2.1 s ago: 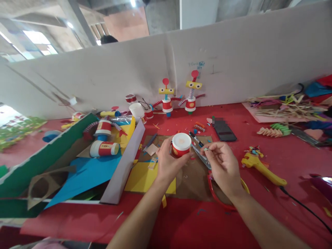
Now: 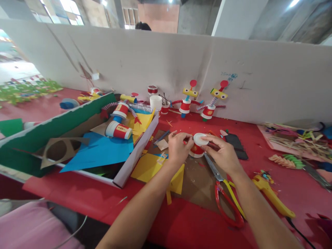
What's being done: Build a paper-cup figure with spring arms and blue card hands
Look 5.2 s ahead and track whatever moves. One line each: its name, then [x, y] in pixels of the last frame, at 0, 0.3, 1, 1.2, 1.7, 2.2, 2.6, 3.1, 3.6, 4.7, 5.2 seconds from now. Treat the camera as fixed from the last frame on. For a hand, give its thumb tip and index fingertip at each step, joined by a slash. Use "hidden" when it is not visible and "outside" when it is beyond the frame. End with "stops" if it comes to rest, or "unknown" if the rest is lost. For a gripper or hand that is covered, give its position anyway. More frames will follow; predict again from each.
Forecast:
red and white paper cup: [199, 145] [199, 145] [207, 152] [206, 156] [202, 157] [207, 158] [207, 161] [206, 160] [207, 154] [203, 158] [196, 144]
left hand: [190, 138]/[193, 140] [191, 140]/[196, 141] [200, 150]/[206, 152] [198, 149]/[203, 150] [181, 135]/[183, 133] [203, 153]/[205, 154] [202, 149]/[206, 150] [179, 141]/[188, 141] [213, 165]/[213, 143] [212, 165]/[207, 145] [201, 147]/[194, 130]
right hand: [201, 145]/[200, 138] [201, 145]/[200, 138] [206, 160]/[223, 144] [204, 162]/[216, 146] [206, 159]/[211, 147] [206, 160]/[211, 148] [208, 162]/[212, 149] [209, 161]/[212, 145] [211, 157]/[220, 150] [218, 154]/[216, 159] [235, 148]/[233, 150]

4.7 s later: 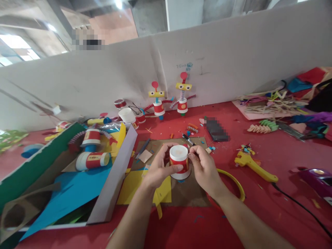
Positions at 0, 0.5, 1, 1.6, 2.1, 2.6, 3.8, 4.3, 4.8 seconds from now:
red and white paper cup: [179, 160] [167, 150] [174, 148] stops
orange paper spring: [193, 128] [193, 128] [193, 128] [193, 128] [193, 128] [193, 128] [224, 128] [188, 198] [209, 196]
black and white paper spring: hidden hidden hidden hidden hidden hidden hidden [179, 203] [156, 210]
left hand: [185, 167]/[179, 147] [169, 153]/[161, 137] [180, 155]/[171, 136] [184, 154]/[173, 134] [146, 142]/[154, 131] [135, 139]/[143, 147] [172, 178]/[162, 148] [188, 204]/[185, 185] [154, 211]/[153, 194]
right hand: [190, 153]/[191, 158] [204, 140]/[205, 142] [208, 141]/[202, 140] [204, 145]/[198, 144] [205, 148]/[199, 147] [198, 131]/[197, 132] [208, 151]/[224, 117] [191, 210]/[186, 191] unknown

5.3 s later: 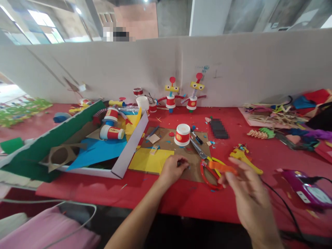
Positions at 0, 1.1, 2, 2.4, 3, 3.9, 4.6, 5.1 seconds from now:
orange paper spring: [223, 168] [194, 167] [184, 160] stops
red and yellow scissors: [204, 157] [204, 157] [204, 157] [204, 157] [206, 159] [205, 159] [205, 158] [214, 164]
narrow yellow card strip: [162, 177] [162, 177] [162, 177] [162, 177] [162, 177] [162, 177] [156, 173] hidden
left hand: [187, 165]/[189, 164] [193, 170]/[191, 164] [179, 167]/[180, 155] [181, 170]/[181, 152] [153, 151]/[152, 146] [150, 147]/[153, 140] [151, 174]/[156, 175] [140, 178]/[148, 173]
right hand: [225, 173]/[223, 162] [200, 171]/[200, 164] [215, 172]/[212, 165] [198, 170]/[198, 163] [215, 172]/[214, 167] [214, 173]/[214, 168] [215, 172]/[212, 162] [219, 175]/[218, 164]

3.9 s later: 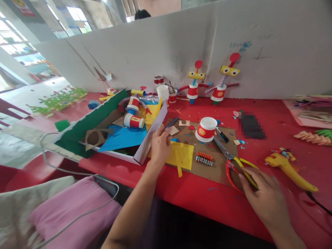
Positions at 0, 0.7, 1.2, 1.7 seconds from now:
red and yellow scissors: [230, 158] [232, 157] [243, 165] [256, 182]
left hand: [169, 138]/[172, 131] [169, 164]/[174, 166] [159, 167]/[166, 163] [163, 163]/[165, 166]
right hand: [242, 176]/[241, 169] [242, 174]/[239, 162] [247, 179]/[246, 166] [260, 208]/[260, 213]

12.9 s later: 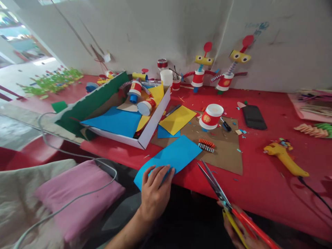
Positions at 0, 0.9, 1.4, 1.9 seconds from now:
blue card rectangle: [169, 161] [177, 173] stops
left hand: [169, 177]/[176, 170] [173, 194]/[182, 188] stops
right hand: [238, 231]/[216, 209] [229, 222]/[213, 200] [230, 219]/[215, 206] [227, 215]/[218, 203]

